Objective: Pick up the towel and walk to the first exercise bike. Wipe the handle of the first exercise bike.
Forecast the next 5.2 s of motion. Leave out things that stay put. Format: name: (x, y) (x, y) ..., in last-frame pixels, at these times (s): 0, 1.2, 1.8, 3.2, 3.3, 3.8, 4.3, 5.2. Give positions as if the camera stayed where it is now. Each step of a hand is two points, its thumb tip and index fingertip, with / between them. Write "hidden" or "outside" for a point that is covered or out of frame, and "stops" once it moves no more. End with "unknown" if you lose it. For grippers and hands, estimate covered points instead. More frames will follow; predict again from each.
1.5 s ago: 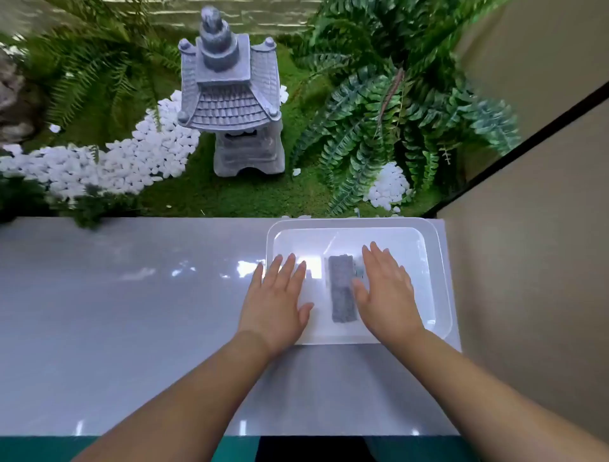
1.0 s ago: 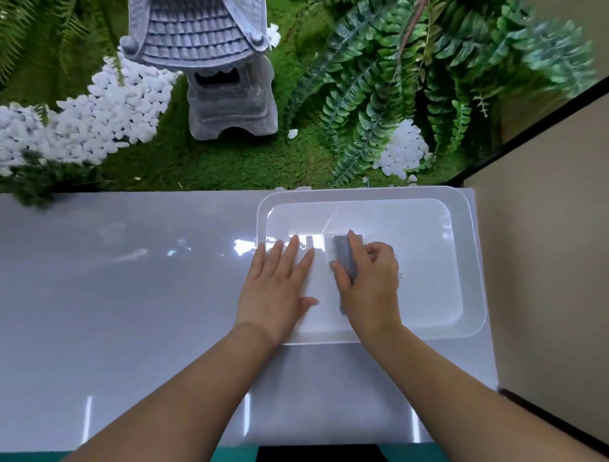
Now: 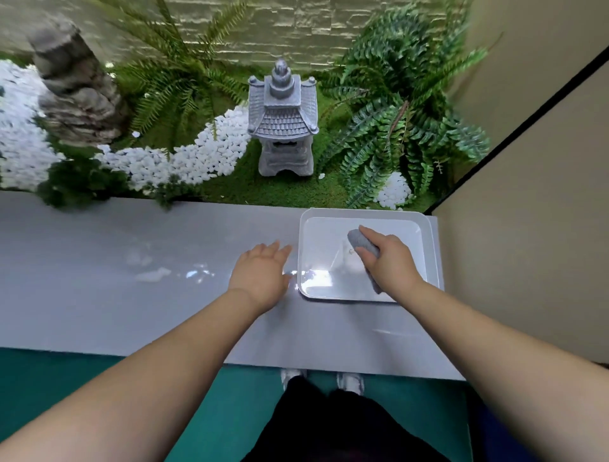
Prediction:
small gray folded towel: (364, 249) outside outside hidden hidden hidden hidden hidden
left hand: (290, 269)/(288, 239) outside outside unknown
right hand: (361, 245)/(362, 224) outside outside unknown

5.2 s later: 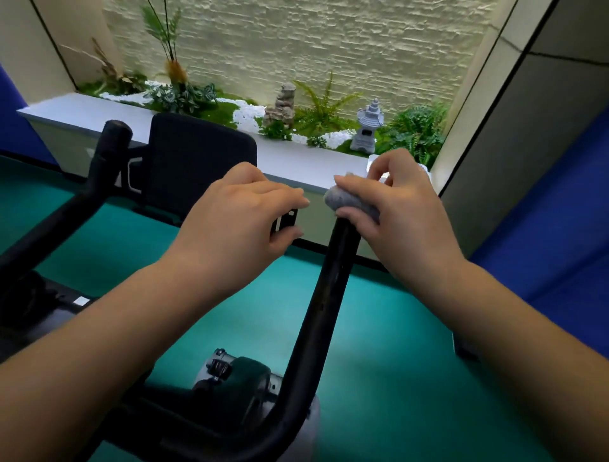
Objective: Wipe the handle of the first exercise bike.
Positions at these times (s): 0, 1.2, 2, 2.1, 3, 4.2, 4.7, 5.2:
small gray folded towel: (352, 203) (338, 216) (371, 238) (362, 257) (360, 254) (358, 261) (367, 262) (357, 244)
left hand: (296, 232)/(300, 198) (296, 229)/(300, 197) (297, 216)/(300, 194) (297, 216)/(299, 193) (296, 216)/(300, 194) (296, 215)/(300, 194) (293, 226)/(300, 192) (291, 235)/(298, 190)
right hand: (344, 207)/(344, 178) (325, 216)/(327, 199) (365, 223)/(383, 197) (364, 233)/(363, 218) (370, 197)/(348, 189) (371, 204)/(341, 209) (365, 241)/(381, 213) (339, 239)/(347, 208)

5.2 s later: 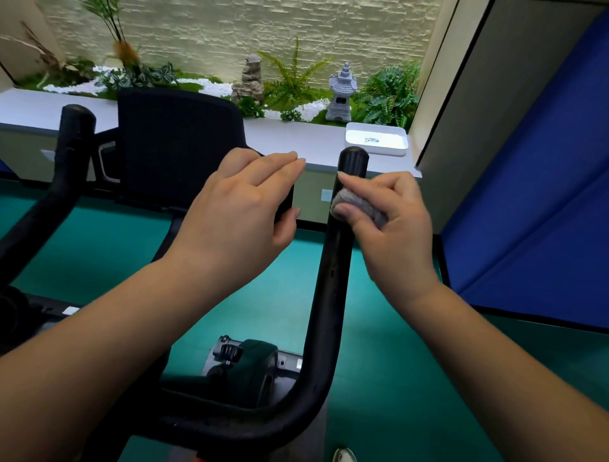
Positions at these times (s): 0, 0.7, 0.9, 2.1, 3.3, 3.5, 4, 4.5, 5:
small gray folded towel: (360, 207) (346, 296) (359, 262) (349, 274) (354, 282) (345, 341) (345, 343) (329, 274) (304, 280)
left hand: (291, 206)/(292, 158) (285, 217)/(292, 160) (284, 218)/(291, 161) (281, 216)/(292, 162) (280, 214)/(291, 160) (278, 212)/(289, 160) (280, 213)/(291, 160) (275, 223)/(287, 164) (220, 247)/(235, 204)
right hand: (341, 204)/(346, 171) (324, 288)/(324, 259) (330, 254)/(347, 233) (348, 249)/(352, 262) (362, 245)/(363, 253) (355, 298)/(354, 308) (353, 292)/(350, 303) (309, 274)/(310, 256) (284, 290)/(292, 280)

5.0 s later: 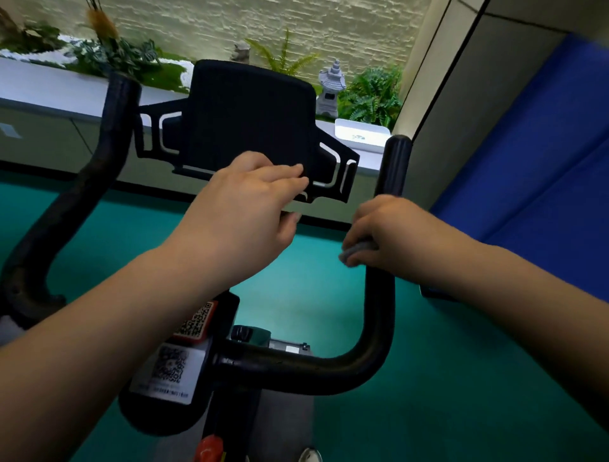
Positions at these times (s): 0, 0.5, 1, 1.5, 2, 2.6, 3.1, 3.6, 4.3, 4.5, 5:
small gray folded towel: (356, 250) (342, 265) (353, 277) (363, 314) (382, 277) (405, 328) (396, 313) (358, 371) (397, 346) (402, 337) (366, 379)
left hand: (293, 215)/(299, 178) (280, 226)/(287, 196) (265, 237)/(268, 208) (282, 279)/(293, 235) (229, 288)/(206, 230) (227, 315)/(208, 275) (224, 313)/(211, 274) (221, 311)/(211, 272) (216, 313)/(212, 275) (215, 315)/(214, 275) (216, 319)/(217, 275)
right hand: (339, 258)/(342, 251) (339, 269)/(349, 266) (332, 286)/(334, 281) (342, 332)/(337, 320) (363, 282)/(360, 264) (392, 302)/(404, 303) (412, 274)/(408, 285) (396, 323)/(367, 328) (381, 324)/(391, 327) (385, 335)/(392, 323) (348, 372)/(358, 355)

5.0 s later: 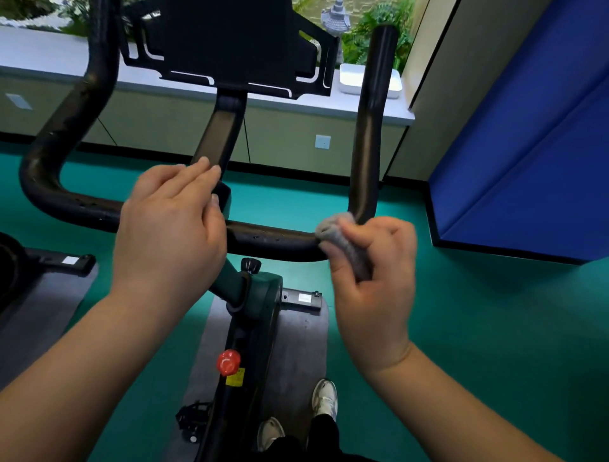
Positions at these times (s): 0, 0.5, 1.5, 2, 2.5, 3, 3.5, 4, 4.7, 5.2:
small gray folded towel: (346, 245) (336, 204) (330, 216) (311, 215) (256, 210) (270, 218) (273, 228) (293, 248) (290, 330) (274, 316)
left hand: (208, 197)/(208, 166) (211, 198)/(216, 167) (213, 200)/(216, 170) (201, 195)/(210, 172) (194, 196)/(207, 172) (195, 196)/(209, 173) (184, 197)/(202, 177) (181, 198)/(201, 177) (175, 200)/(196, 178) (172, 198)/(194, 176)
right hand: (330, 239)/(340, 225) (333, 202)/(325, 204) (321, 203)/(332, 205) (295, 221)/(295, 214) (227, 214)/(234, 208) (231, 213)/(242, 206) (263, 237)/(261, 221) (289, 253)/(290, 237) (285, 288)/(290, 288) (268, 270)/(282, 274)

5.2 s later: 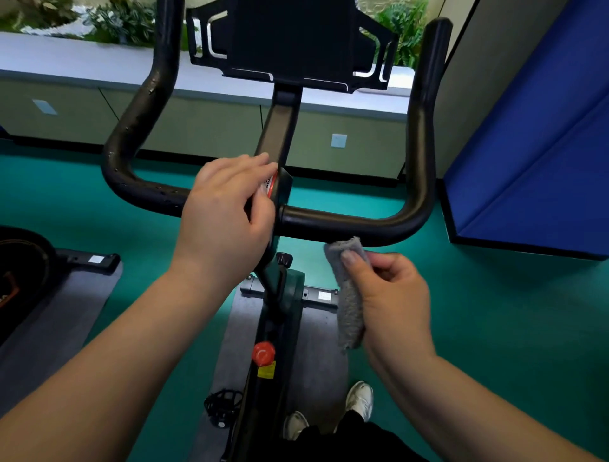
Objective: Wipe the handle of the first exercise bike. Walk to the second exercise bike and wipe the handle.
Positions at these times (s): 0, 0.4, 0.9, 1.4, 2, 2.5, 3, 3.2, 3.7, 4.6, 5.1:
small gray folded towel: (348, 293) (356, 293) (350, 291) (360, 293) (428, 255) (443, 246) (422, 143) (417, 113) (503, 72) (501, 122) (437, 94)
left hand: (256, 183)/(270, 163) (256, 184)/(270, 164) (256, 185)/(270, 164) (255, 186)/(269, 166) (254, 188)/(267, 165) (255, 186)/(270, 166) (268, 184)/(280, 166) (277, 176)/(285, 160) (397, 134)/(398, 120) (453, 156)/(442, 137) (410, 133)/(397, 120)
right hand: (341, 250)/(354, 255) (350, 251)/(361, 256) (344, 253)/(358, 257) (362, 257)/(375, 263) (433, 218)/(444, 221) (442, 211)/(455, 214) (414, 147)/(426, 140) (410, 114)/(417, 109) (488, 71)/(517, 58) (496, 121)/(506, 119) (432, 93)/(438, 92)

